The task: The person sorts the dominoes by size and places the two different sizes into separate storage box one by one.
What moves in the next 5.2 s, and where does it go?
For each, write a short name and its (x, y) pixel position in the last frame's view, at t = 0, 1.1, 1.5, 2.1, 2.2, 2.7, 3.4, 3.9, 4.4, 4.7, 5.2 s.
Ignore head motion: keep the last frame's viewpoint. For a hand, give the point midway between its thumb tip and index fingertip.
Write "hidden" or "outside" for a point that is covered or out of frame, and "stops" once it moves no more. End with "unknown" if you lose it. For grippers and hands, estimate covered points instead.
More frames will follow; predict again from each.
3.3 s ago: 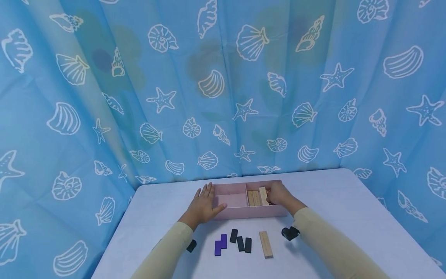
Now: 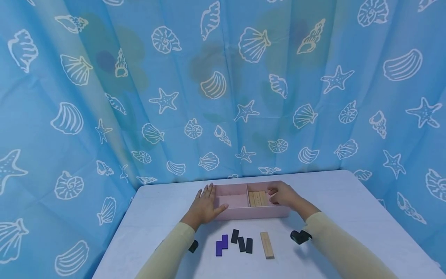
right hand: (270, 191) (274, 196) (274, 203) (270, 215) (270, 217) (269, 227) (266, 235) (267, 237) (267, 235) (266, 231) (267, 228)

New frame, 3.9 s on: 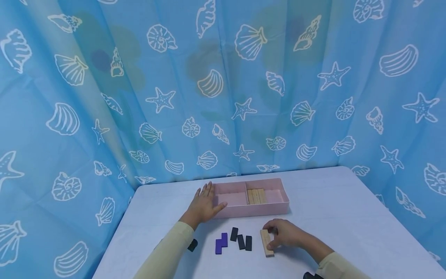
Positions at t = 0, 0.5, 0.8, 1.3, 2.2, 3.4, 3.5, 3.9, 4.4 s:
large wooden domino block: (267, 243) (267, 242) (266, 240) (265, 239) (267, 236) (274, 215) (274, 214) (278, 208) (280, 202)
right hand: (266, 234) (266, 233) (265, 228) (266, 225) (267, 227) (274, 206) (275, 205) (278, 199) (280, 193)

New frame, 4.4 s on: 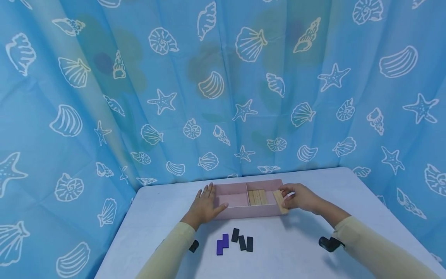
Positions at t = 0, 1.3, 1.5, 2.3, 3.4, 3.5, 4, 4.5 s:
large wooden domino block: (281, 202) (276, 191) (276, 191) (270, 193) stops
right hand: (280, 194) (277, 185) (277, 185) (271, 187) (271, 189) (271, 189) (271, 192) (270, 195)

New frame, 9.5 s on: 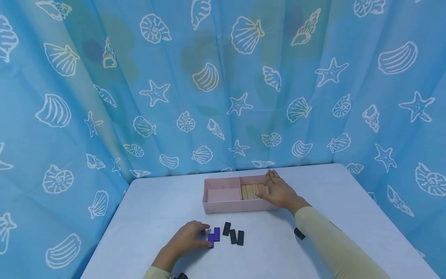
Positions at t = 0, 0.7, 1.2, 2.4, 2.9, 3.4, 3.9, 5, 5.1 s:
small purple domino: (210, 240) (212, 240) (215, 242) (211, 203) (213, 190) (217, 184) (225, 185) (234, 190) (233, 190)
left hand: (215, 232) (218, 235) (220, 236) (216, 196) (218, 186) (222, 181) (229, 182) (236, 187) (236, 187)

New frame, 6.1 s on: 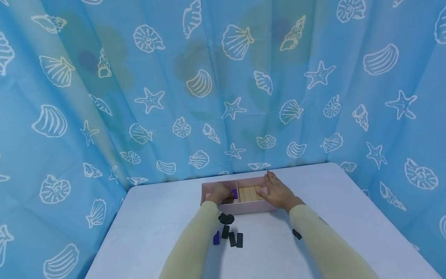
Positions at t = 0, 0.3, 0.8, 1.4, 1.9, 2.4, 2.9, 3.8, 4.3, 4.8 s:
left hand: (234, 190) (234, 190) (233, 188) (230, 189) (223, 192) (219, 197) (214, 208) (215, 227) (219, 229) (220, 232)

